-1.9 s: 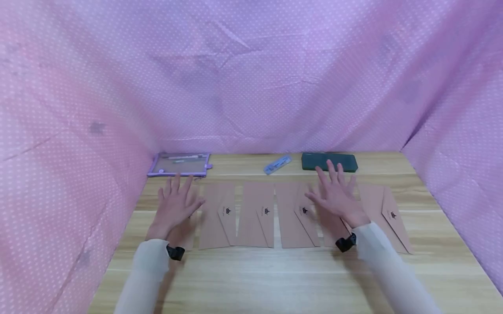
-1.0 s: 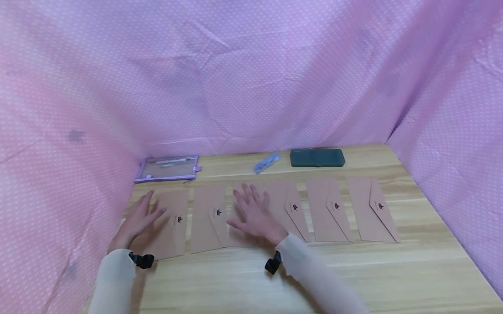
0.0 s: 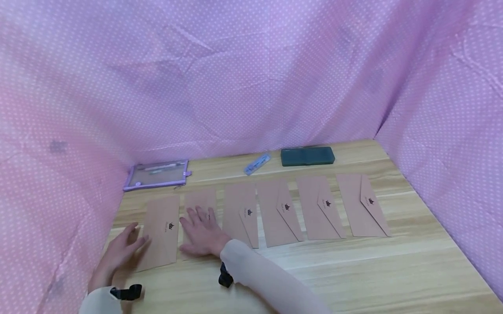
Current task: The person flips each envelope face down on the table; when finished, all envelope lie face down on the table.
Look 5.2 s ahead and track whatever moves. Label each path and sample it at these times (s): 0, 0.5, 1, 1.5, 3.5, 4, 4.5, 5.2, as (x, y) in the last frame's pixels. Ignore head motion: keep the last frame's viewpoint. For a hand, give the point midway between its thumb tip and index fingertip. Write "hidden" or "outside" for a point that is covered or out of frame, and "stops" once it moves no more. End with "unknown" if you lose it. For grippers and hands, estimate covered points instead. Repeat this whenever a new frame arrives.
brown paper envelope: (160, 230) (160, 230) (160, 230) (160, 230) (155, 230) (157, 229) (164, 228) (169, 226)
left hand: (136, 229) (138, 235) (141, 236) (144, 232) (116, 224) (122, 223) (133, 224) (146, 227)
right hand: (175, 235) (169, 240) (166, 245) (165, 246) (153, 235) (149, 231) (149, 228) (151, 227)

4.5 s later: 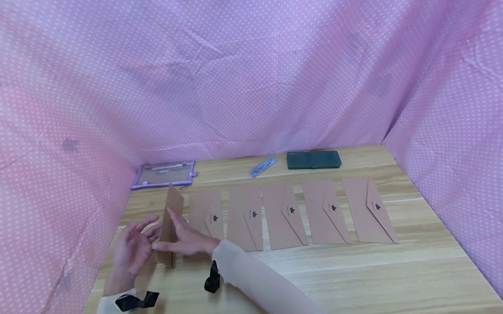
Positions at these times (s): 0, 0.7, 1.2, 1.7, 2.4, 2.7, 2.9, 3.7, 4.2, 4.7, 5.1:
brown paper envelope: (170, 227) (175, 225) (181, 225) (187, 226) (186, 220) (185, 220) (183, 220) (168, 225) (163, 225) stops
left hand: (141, 222) (153, 226) (155, 226) (156, 227) (162, 232) (166, 237) (164, 238) (146, 241) (142, 241) (142, 239) (141, 235)
right hand: (156, 227) (158, 226) (166, 223) (181, 224) (189, 218) (187, 217) (186, 218) (175, 243) (171, 249) (177, 257) (174, 256)

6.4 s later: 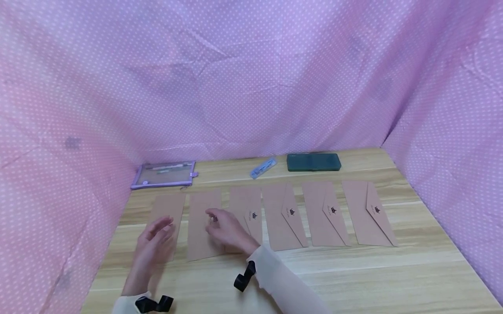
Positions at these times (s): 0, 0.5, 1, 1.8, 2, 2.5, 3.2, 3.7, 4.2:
left hand: (164, 225) (174, 226) (177, 227) (165, 227) stops
right hand: (203, 221) (210, 227) (210, 235) (211, 237) (211, 237) (211, 236) (207, 235) (198, 237) (195, 226)

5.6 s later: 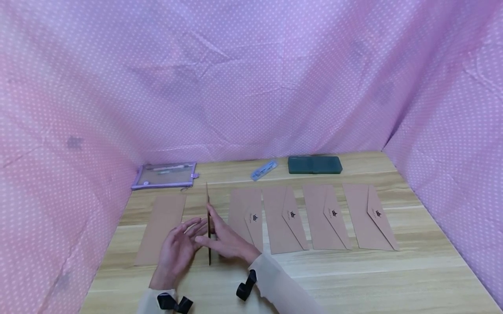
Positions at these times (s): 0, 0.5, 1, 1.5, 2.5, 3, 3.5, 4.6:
brown paper envelope: (209, 222) (213, 223) (217, 222) (218, 219) (209, 210) (202, 212) (198, 220) (201, 222)
left hand: (187, 225) (188, 226) (189, 227) (192, 231) (190, 232) (181, 234) (179, 239) (174, 238)
right hand: (199, 220) (205, 221) (213, 222) (223, 220) (218, 217) (214, 223) (211, 232) (214, 233)

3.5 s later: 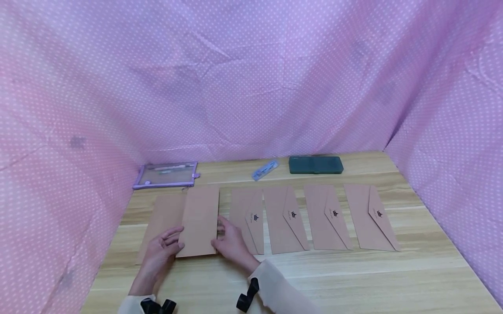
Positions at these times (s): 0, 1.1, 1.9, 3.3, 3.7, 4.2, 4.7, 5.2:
left hand: (180, 238) (175, 238) (170, 237) (218, 217) (218, 218) (214, 215) (213, 215) (216, 212)
right hand: (213, 231) (215, 232) (220, 230) (248, 230) (248, 234) (248, 236) (249, 234) (247, 229)

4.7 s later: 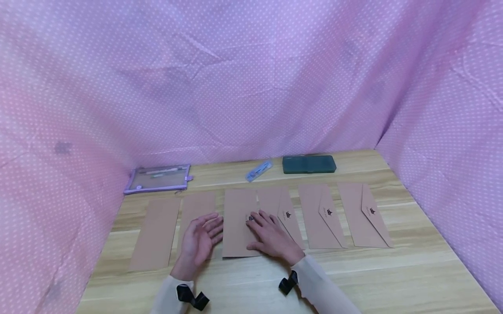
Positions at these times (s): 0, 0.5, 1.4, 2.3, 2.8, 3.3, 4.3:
brown paper envelope: (240, 222) (240, 220) (248, 219) (255, 219) (258, 217) (261, 218) (263, 214)
left hand: (207, 219) (210, 215) (228, 213) (235, 218) (235, 219) (236, 218) (242, 224)
right hand: (244, 236) (242, 231) (249, 212) (257, 207) (257, 210) (261, 215) (268, 212)

